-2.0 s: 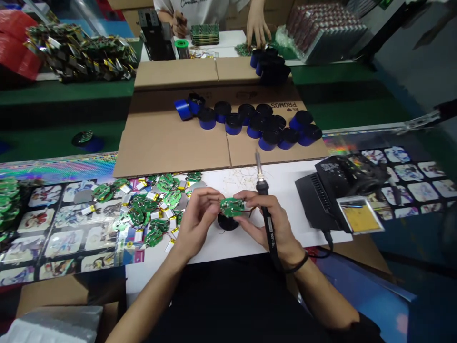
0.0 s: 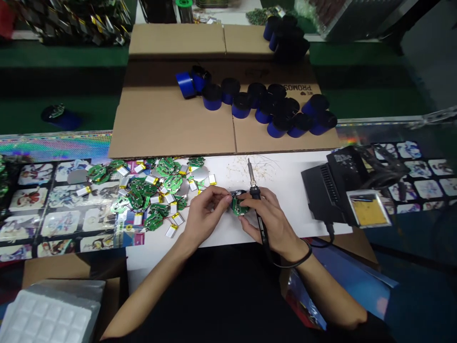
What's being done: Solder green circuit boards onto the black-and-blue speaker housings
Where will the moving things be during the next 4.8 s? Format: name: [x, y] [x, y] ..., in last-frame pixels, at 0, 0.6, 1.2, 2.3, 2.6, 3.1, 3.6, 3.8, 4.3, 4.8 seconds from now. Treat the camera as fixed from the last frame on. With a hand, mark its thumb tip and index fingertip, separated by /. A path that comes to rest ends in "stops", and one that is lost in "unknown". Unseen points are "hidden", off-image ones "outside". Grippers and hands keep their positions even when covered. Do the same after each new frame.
black soldering iron: [257, 205] [269, 196] [271, 196] [297, 214] [303, 221] [302, 230] [299, 230] [299, 230] [299, 229] [309, 217]
left hand: [232, 196]/[229, 198] [237, 202]/[236, 203] [239, 203]/[241, 205] [234, 209]/[236, 212] [234, 208]/[236, 211] stops
right hand: [244, 216]/[238, 205] [242, 199]/[253, 191] [242, 201]/[254, 193] [288, 211]/[280, 197] [284, 214]/[287, 205] [274, 223]/[273, 217] [272, 224]/[271, 219] [272, 224]/[271, 219] [271, 223]/[271, 219] [300, 217]/[306, 206]

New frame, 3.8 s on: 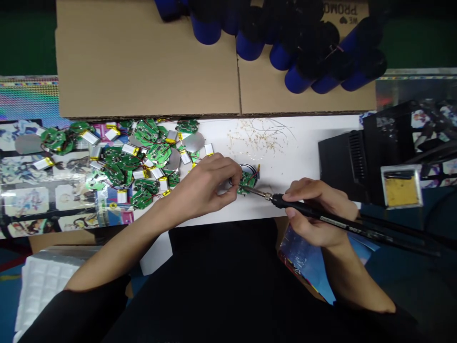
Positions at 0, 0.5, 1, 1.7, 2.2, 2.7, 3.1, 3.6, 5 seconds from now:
black soldering iron: [321, 215] [322, 215] [341, 201] [280, 181] [284, 177] [342, 228] [310, 232] [312, 235] [302, 176]
green circuit board with battery: [246, 183] [246, 183] [247, 183] [251, 179] [254, 178] [253, 182] [253, 182] [254, 183] [253, 172]
left hand: [233, 184]/[238, 190] [233, 184]/[239, 190] [233, 184]/[237, 190] [242, 187]/[247, 184] [249, 185]/[246, 187] [248, 180]/[243, 187] [250, 178]/[242, 187] [250, 179]/[241, 186] [246, 180]/[242, 185]
right hand: [283, 205]/[285, 201] [283, 205]/[285, 201] [328, 201]/[337, 187] [253, 190]/[256, 175] [254, 188]/[260, 169] [327, 220]/[332, 203] [287, 220]/[293, 214] [286, 221]/[291, 216] [292, 175]/[296, 165]

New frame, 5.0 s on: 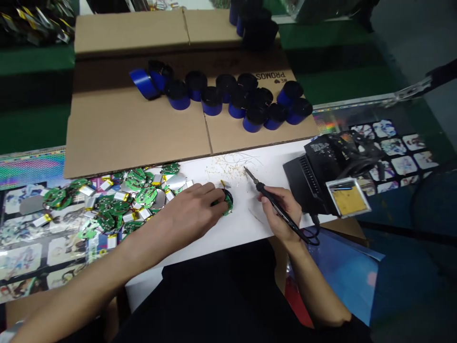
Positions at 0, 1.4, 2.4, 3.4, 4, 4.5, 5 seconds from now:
black soldering iron: [270, 198] [191, 206] [204, 218] [204, 219] [205, 221] [215, 224] [238, 211]
black-and-blue speaker housing: [226, 199] hidden outside stops
green circuit board with battery: [227, 201] hidden outside stops
pile of green circuit boards: [125, 198] [125, 198] [161, 205] [167, 196] stops
green circuit board with battery: hidden hidden [159, 251] [205, 252] [194, 285] [138, 296] hidden
right hand: [262, 198]/[264, 189] [189, 211]/[171, 209] [187, 244]/[182, 228] [195, 233]/[185, 227] [195, 232]/[186, 226] [205, 229]/[193, 232] [228, 216]/[221, 214]

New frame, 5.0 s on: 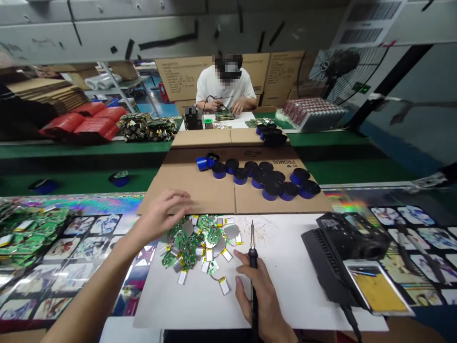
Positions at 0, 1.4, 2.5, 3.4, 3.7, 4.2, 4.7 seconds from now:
black soldering iron: [253, 274] [281, 275] [278, 275] [250, 271] [240, 276] [261, 267] [297, 249]
black-and-blue speaker housing: hidden hidden hidden [219, 203] [218, 205] [201, 290] [221, 273]
green circuit board with battery: [214, 270] [214, 270] [214, 270] [214, 270] [214, 270] [224, 266] [249, 240]
bunch of black-and-blue speaker housings: [260, 177] [243, 180] [213, 184] [205, 183] [201, 183] stops
left hand: [189, 206]/[193, 201] [266, 195]/[270, 181] [235, 201]/[234, 196] [202, 171]/[202, 165] [216, 218]/[217, 207] [205, 305]/[194, 295] [231, 273]/[232, 250]
right hand: [244, 278]/[238, 272] [262, 278]/[265, 275] [260, 276]/[261, 270] [233, 282]/[234, 269] [225, 283]/[227, 275] [250, 271]/[246, 266] [269, 250]/[280, 245]

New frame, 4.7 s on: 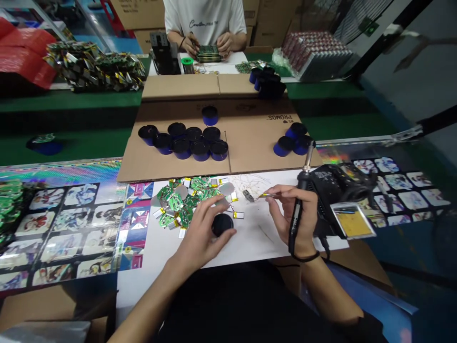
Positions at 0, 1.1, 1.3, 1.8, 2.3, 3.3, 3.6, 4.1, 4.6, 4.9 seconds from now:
black soldering iron: [298, 198] [267, 223] [258, 232] [249, 229] [256, 221] [256, 220] [258, 220] [259, 218] [250, 220] [251, 224]
black-and-blue speaker housing: [222, 226] [223, 225] [231, 219] stops
green circuit board with battery: [248, 195] [242, 228] [234, 238] [228, 228] stops
left hand: [231, 225]/[231, 205] [218, 225]/[224, 224] [219, 219]/[219, 219] [222, 224]/[220, 226] [229, 226]/[227, 228] stops
right hand: [269, 202]/[282, 196] [246, 240]/[251, 224] [238, 249]/[241, 234] [235, 238]/[229, 232] [234, 229]/[241, 221] [230, 225]/[243, 219] [231, 225]/[246, 219] [236, 228]/[241, 222] [229, 226]/[232, 219] [230, 230]/[234, 222]

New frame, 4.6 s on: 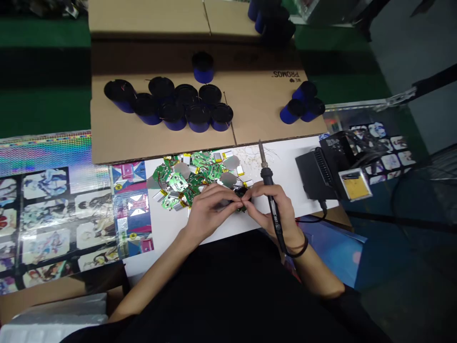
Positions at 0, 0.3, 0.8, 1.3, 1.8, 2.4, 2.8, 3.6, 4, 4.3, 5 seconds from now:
black soldering iron: [271, 195] [269, 198] [265, 200] [293, 196] [305, 199] [302, 202] [300, 201] [303, 204] [303, 193] [268, 196] [292, 199]
right hand: [246, 203]/[253, 197] [245, 206]/[252, 199] [249, 211]/[249, 207] [284, 204]/[271, 194] [286, 198]/[289, 191] [283, 205]/[282, 200] [282, 204]/[281, 199] [286, 205]/[286, 201] [297, 197]/[293, 181] [246, 208]/[246, 199] [278, 209]/[273, 198]

